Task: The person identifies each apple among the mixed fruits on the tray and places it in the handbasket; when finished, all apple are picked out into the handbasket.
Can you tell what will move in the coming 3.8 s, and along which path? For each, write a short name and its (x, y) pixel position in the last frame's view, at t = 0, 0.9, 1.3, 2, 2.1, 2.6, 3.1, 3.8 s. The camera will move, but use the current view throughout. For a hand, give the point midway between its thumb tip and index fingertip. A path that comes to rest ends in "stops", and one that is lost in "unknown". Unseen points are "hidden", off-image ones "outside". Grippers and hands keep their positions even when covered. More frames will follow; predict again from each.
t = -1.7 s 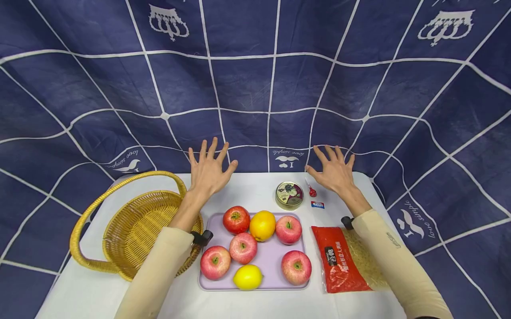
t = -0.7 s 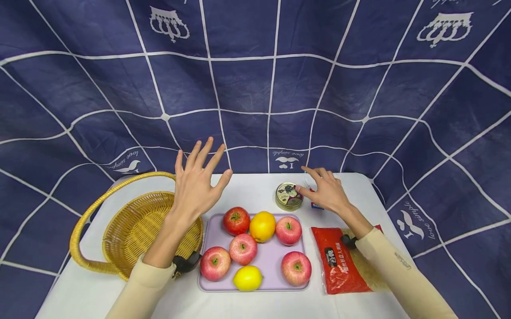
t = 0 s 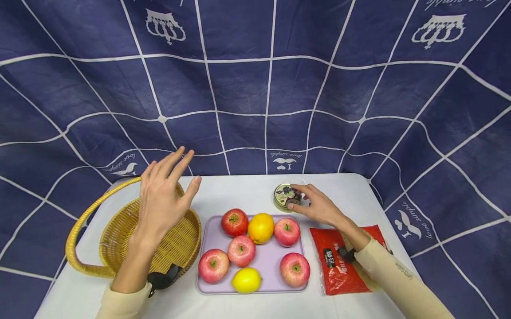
left hand: (189, 165) (120, 188) (107, 193) (112, 184) (111, 186) (97, 199) (92, 201) (87, 206)
right hand: (288, 198) (280, 224) (279, 230) stops

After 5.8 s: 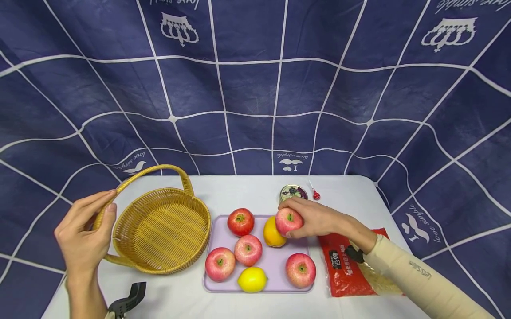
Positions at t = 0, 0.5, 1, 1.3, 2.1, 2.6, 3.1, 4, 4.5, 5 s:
pink-red apple: (289, 222) (288, 221) (277, 220) (270, 219) (254, 214) (244, 210) (236, 216) (219, 219) (211, 218) (203, 218)
right hand: (281, 227) (280, 226) (270, 226) (261, 222) (245, 217) (234, 214) (225, 219) (209, 226) (200, 225) (191, 223)

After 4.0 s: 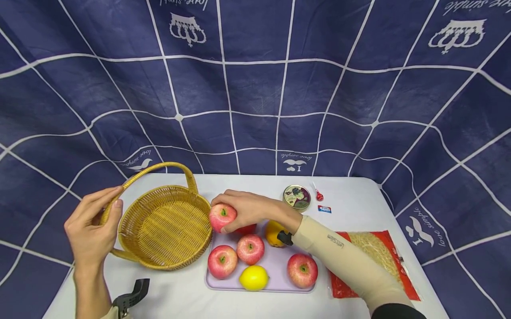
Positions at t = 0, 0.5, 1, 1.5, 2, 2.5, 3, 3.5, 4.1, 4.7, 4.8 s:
pink-red apple: (223, 217) (215, 216) (207, 216) (202, 215) (195, 219) (190, 218) (187, 220) (185, 222) (182, 224) (178, 225) (177, 225)
right hand: (212, 223) (204, 222) (195, 220) (190, 220) (181, 223) (176, 222) (174, 225) (171, 225) stops

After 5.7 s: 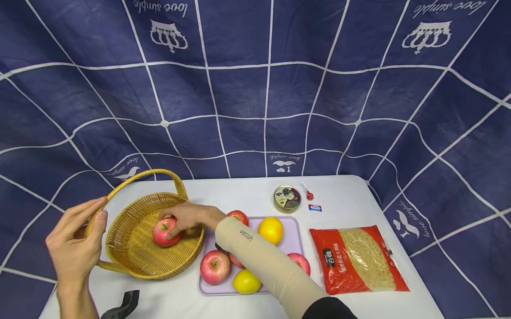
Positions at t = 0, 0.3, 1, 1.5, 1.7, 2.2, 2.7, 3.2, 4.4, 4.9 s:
right hand: (156, 232) (157, 231) (159, 228) (162, 231) (164, 232) (170, 234) (186, 228) (208, 220) (245, 234) (257, 244)

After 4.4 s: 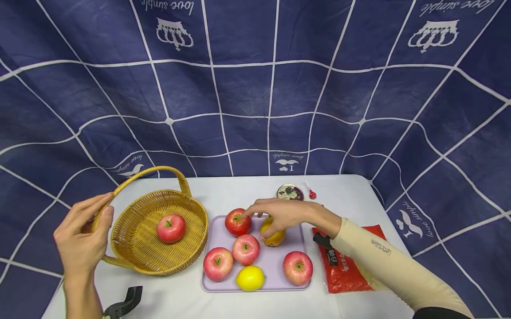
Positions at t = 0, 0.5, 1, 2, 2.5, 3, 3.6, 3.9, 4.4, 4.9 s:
right hand: (248, 232) (261, 242) (268, 247) (285, 258) (290, 265) (291, 270) (290, 274) stops

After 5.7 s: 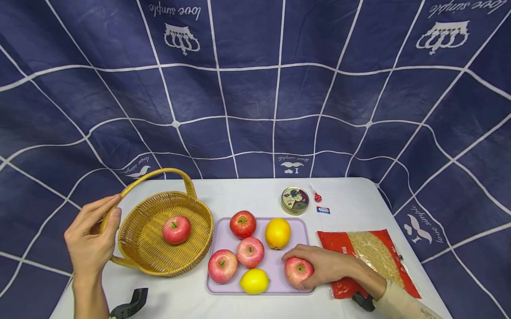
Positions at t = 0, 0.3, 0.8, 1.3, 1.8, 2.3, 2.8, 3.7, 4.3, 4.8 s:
large pink-red apple: (299, 272) (299, 271) (295, 271) (289, 271) (283, 270) (277, 270) (271, 268) (257, 263) (251, 258) (244, 255)
right hand: (290, 278) (288, 277) (285, 278) (279, 277) (272, 278) (265, 277) (258, 275) (244, 270) (237, 266) (230, 263)

